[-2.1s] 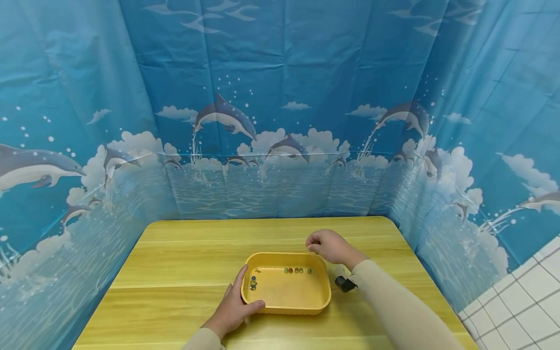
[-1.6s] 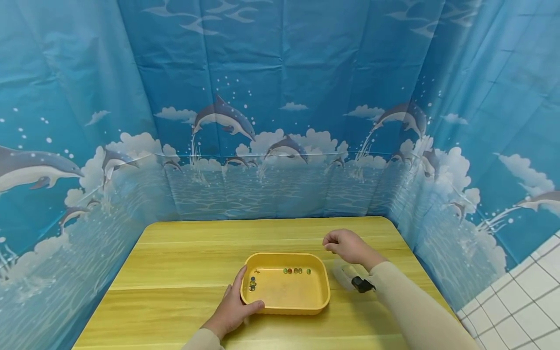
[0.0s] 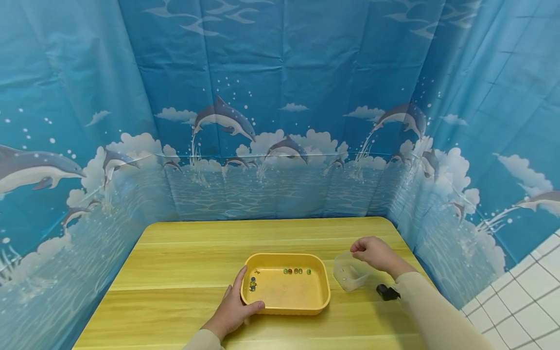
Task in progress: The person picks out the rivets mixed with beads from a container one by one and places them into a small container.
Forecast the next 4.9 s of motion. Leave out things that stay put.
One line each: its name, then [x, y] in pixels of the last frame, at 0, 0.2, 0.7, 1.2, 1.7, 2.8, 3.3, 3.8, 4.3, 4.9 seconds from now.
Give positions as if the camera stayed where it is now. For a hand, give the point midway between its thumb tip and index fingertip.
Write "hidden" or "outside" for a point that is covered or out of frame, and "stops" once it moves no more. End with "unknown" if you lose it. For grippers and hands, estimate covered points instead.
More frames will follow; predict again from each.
small metal rivet: [352, 254] [352, 254] [344, 279] hidden hidden hidden hidden hidden hidden hidden
right hand: [360, 254] [362, 255] [362, 254] [346, 251] [315, 249] [287, 257] [280, 259] [273, 261] [270, 264] [266, 269]

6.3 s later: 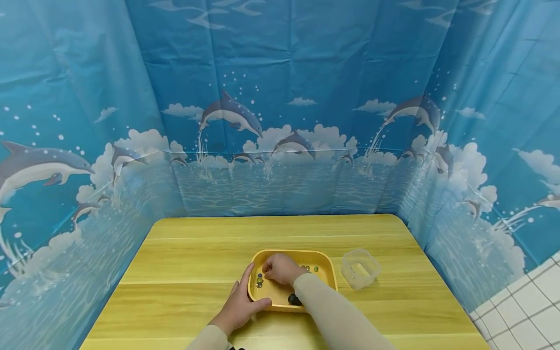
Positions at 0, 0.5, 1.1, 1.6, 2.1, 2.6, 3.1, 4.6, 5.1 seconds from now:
right hand: [273, 276] [273, 276] [274, 277] [274, 277] [274, 277] [274, 277] [275, 277] [278, 265] [281, 259]

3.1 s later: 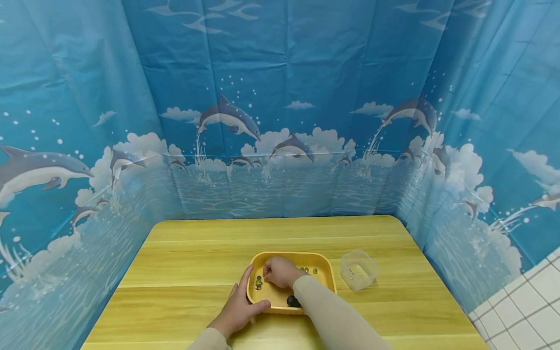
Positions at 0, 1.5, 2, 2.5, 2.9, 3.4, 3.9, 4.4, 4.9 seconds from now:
small metal rivet: hidden [268, 264] [271, 260] [277, 256] [282, 252] [287, 248] [293, 244] [302, 242] [311, 241]
right hand: [273, 279] [276, 267] [280, 261] [286, 257] [291, 254] [295, 249] [301, 245] [310, 243] [321, 241]

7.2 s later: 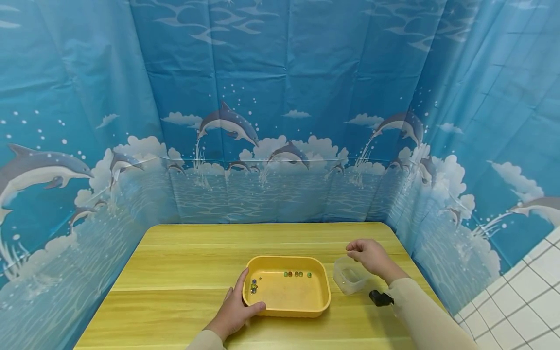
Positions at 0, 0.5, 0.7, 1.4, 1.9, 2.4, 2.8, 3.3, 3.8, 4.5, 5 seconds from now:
right hand: [356, 253] [357, 254] [357, 255] [358, 256] [358, 256] [346, 252] [327, 248] [305, 248] [290, 251] [274, 261] [266, 268]

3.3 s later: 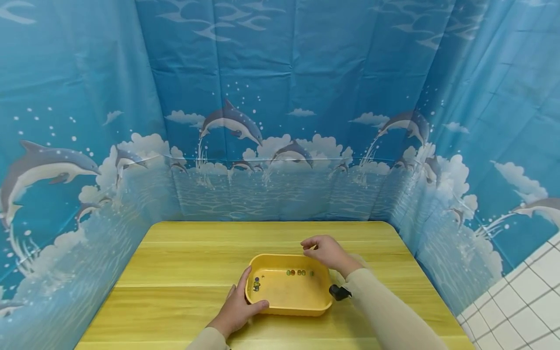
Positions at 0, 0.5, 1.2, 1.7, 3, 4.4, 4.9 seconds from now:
right hand: [310, 249] [296, 252] [279, 262] [271, 269] [268, 282] stops

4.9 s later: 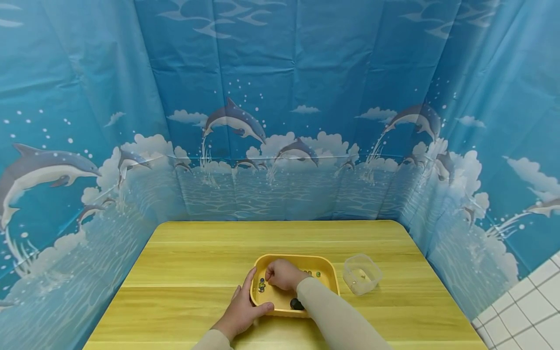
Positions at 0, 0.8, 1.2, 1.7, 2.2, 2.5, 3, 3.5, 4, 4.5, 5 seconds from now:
small metal rivet: hidden hidden hidden hidden [267, 277] [267, 274] [270, 270] [273, 264] [280, 260] [288, 255] [297, 250]
right hand: [277, 282] [276, 282] [276, 281] [276, 281] [276, 279] [276, 277] [279, 270] [281, 265] [289, 260] [297, 255] [306, 250]

